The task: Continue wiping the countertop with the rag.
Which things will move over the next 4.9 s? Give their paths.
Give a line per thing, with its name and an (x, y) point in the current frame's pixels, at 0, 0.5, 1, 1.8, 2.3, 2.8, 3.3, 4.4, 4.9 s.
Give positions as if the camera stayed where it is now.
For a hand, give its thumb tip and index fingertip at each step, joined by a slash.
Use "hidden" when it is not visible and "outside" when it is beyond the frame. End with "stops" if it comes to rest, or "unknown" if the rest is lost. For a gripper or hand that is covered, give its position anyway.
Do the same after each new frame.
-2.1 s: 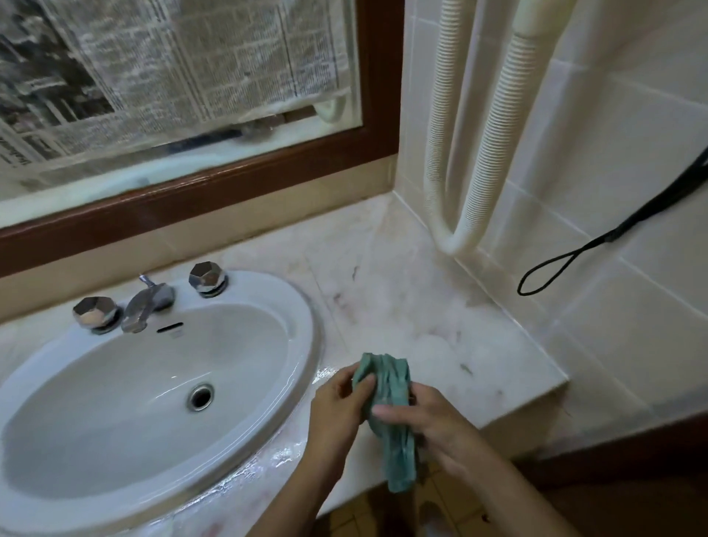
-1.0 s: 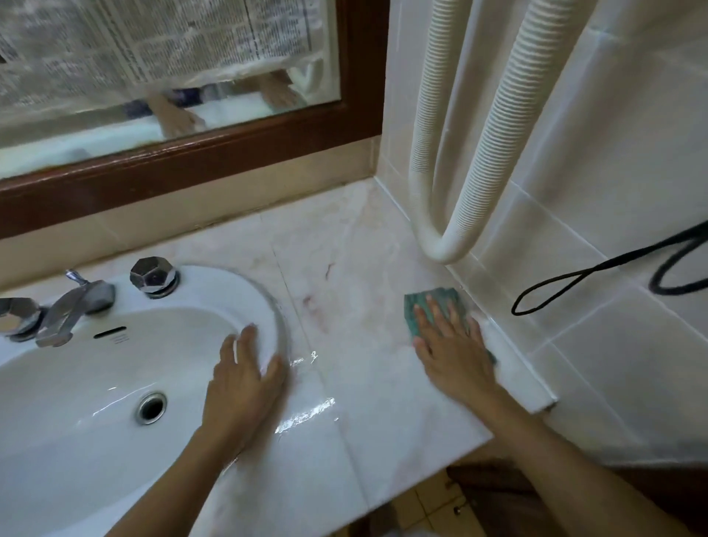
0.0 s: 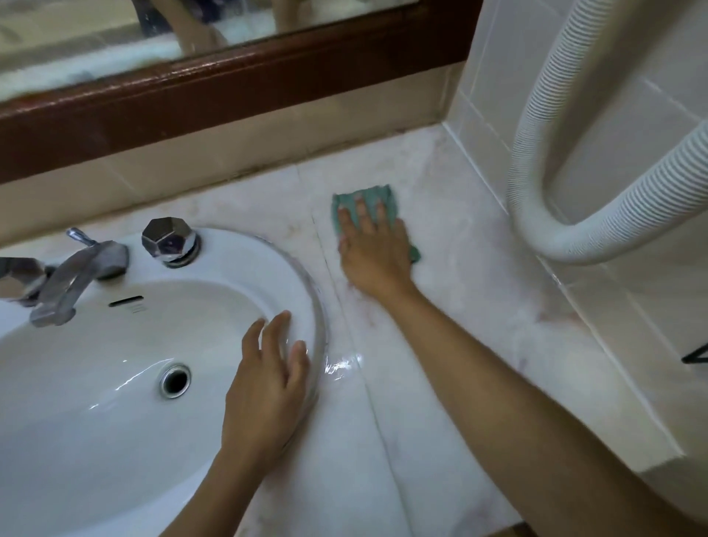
green rag: (370, 217) (467, 242) (515, 303) (465, 297) (553, 346) (495, 381) (346, 516) outside outside
left hand: (298, 345)/(289, 316) (291, 345)/(293, 316) (293, 345)/(291, 316) (286, 347)/(286, 316) (264, 384)/(275, 370) (188, 468)/(206, 474) (190, 453)/(201, 469) outside/(102, 498) outside
right hand: (345, 238)/(347, 208) (441, 264)/(442, 233) (488, 336)/(487, 293) (426, 316)/(443, 279) (520, 362)/(535, 319) (475, 424)/(467, 367) outside/(319, 522) outside outside

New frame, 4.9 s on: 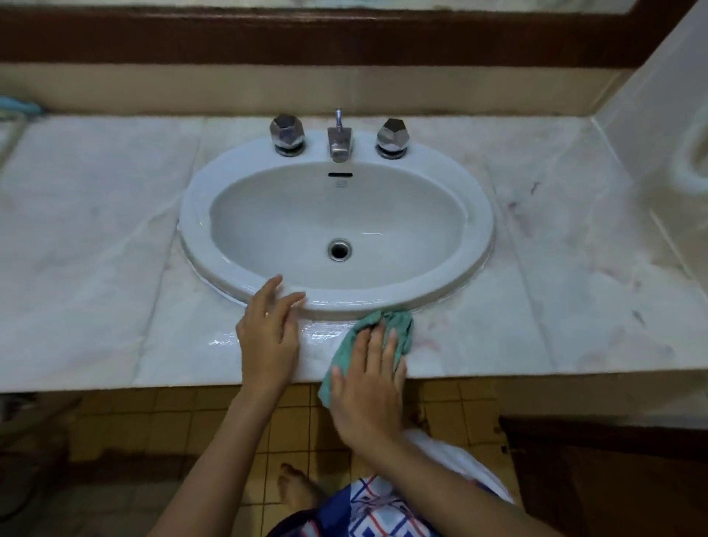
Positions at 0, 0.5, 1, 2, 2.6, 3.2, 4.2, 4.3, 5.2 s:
green rag: (368, 345) (273, 345) (137, 305) (168, 154) (120, 253) (33, 315) (35, 219) (29, 211) outside
left hand: (292, 311)/(304, 296) (26, 380)/outside (33, 348)/(28, 356) outside outside outside outside outside outside
right hand: (339, 362)/(369, 325) (242, 374)/(267, 329) (115, 337)/(117, 296) (136, 169)/(154, 145) (118, 289)/(105, 263) (24, 357)/(7, 336) (22, 248)/(16, 224) outside/(10, 209) outside

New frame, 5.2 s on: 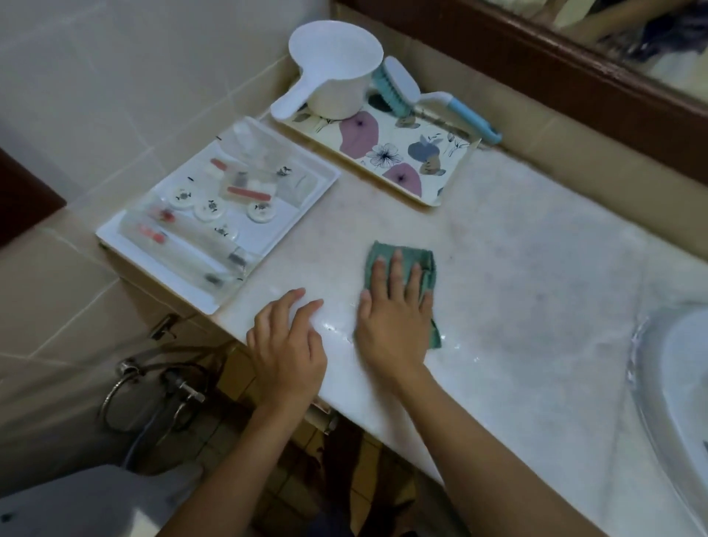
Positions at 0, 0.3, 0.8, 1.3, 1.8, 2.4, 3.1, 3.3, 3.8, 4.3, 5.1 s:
green rag: (402, 279) (452, 385) (492, 396) (475, 299) (457, 397) (471, 280) (586, 436) (601, 382) (563, 228) (528, 235) outside
left hand: (307, 331)/(318, 305) (309, 329)/(318, 305) (459, 410)/(468, 375) (494, 320)/(496, 284) (491, 435)/(479, 377) (502, 302)/(489, 261) (619, 470)/(597, 405) (619, 416)/(621, 371) (593, 247)/(575, 215) (547, 260)/(537, 232) outside/(689, 499)
right hand: (369, 290)/(387, 256) (429, 426)/(429, 377) (520, 395)/(500, 372) (582, 459)/(591, 428) (584, 461)/(590, 429) (590, 484)/(599, 428) outside outside outside outside outside

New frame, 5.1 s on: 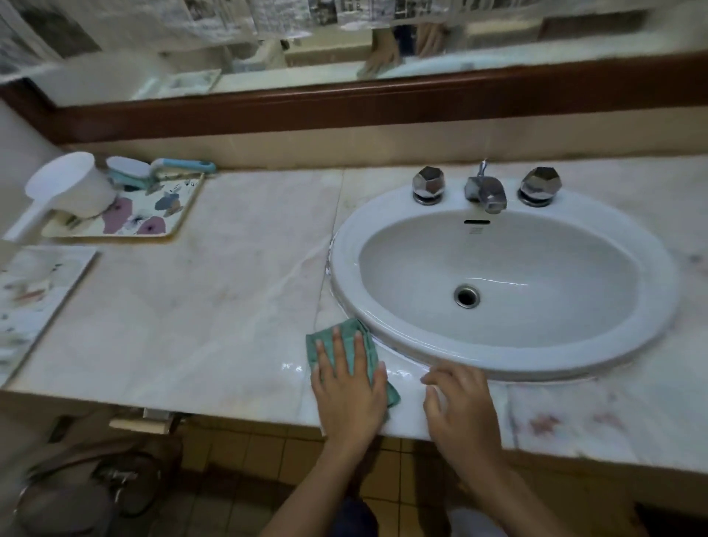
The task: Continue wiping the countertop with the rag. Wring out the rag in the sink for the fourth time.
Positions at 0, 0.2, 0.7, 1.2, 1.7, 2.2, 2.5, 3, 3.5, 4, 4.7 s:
green rag: (346, 357) (360, 375) (351, 361) (474, 319) (529, 202) (532, 205) (605, 145) (657, 134) (595, 157) (542, 204) (618, 133)
left hand: (376, 360)/(348, 329) (348, 355)/(345, 339) (307, 378)/(310, 360) (448, 282)/(468, 262) (510, 206)/(512, 201) (520, 225)/(509, 215) (557, 163)/(607, 110) (617, 94)/(562, 112) (525, 174)/(534, 150) (525, 234)/(524, 228) (554, 134)/(588, 80)
right hand: (435, 388)/(426, 380) (392, 407)/(396, 384) (377, 413)/(377, 382) (469, 323)/(447, 327) (534, 203)/(535, 189) (538, 222)/(533, 193) (577, 176)/(582, 186) (707, 145)/(693, 163) (588, 200)/(613, 179) (548, 207)/(542, 181) (581, 141)/(603, 164)

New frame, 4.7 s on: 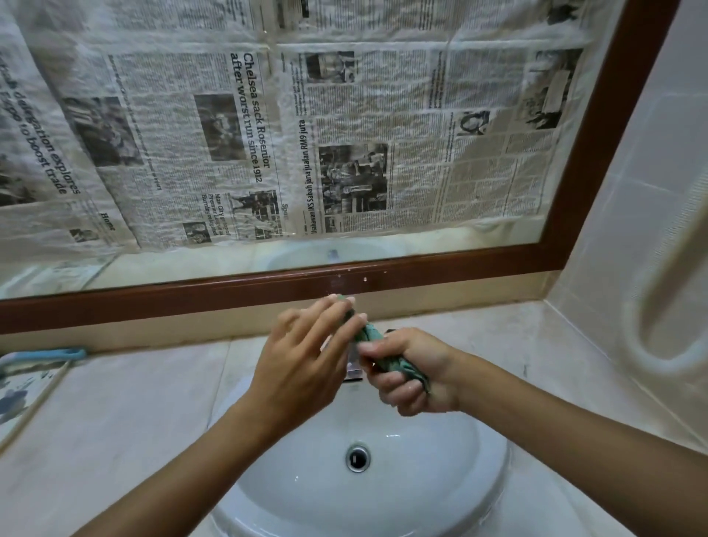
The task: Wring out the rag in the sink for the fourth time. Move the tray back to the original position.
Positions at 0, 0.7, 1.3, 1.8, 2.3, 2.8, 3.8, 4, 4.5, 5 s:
green rag: (378, 345) (370, 356) (357, 385) (355, 371) (359, 441) (333, 502) (95, 504) (113, 506) (119, 509) (125, 513)
left hand: (345, 344)/(354, 311) (352, 351)/(353, 343) (336, 382)/(337, 389) (335, 373)/(333, 372) (345, 434)/(343, 423) outside outside outside outside outside
right hand: (355, 354)/(371, 370) (374, 388)/(384, 373) (366, 385)/(363, 378) (361, 373)/(353, 358) (395, 469)/(386, 434) (332, 511)/(342, 506) outside outside outside outside

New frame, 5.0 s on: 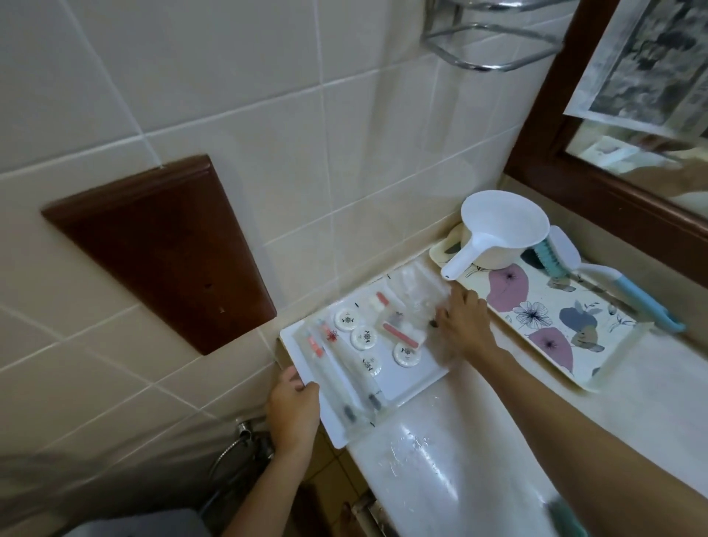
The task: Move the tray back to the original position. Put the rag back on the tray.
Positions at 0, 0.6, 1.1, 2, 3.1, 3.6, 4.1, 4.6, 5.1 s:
white tray of toiletries: (374, 345) (425, 442) outside outside outside outside outside outside hidden
left hand: (313, 389)/(309, 369) (325, 506)/(329, 465) outside unknown
right hand: (442, 306)/(455, 302) (562, 449)/(570, 440) outside unknown

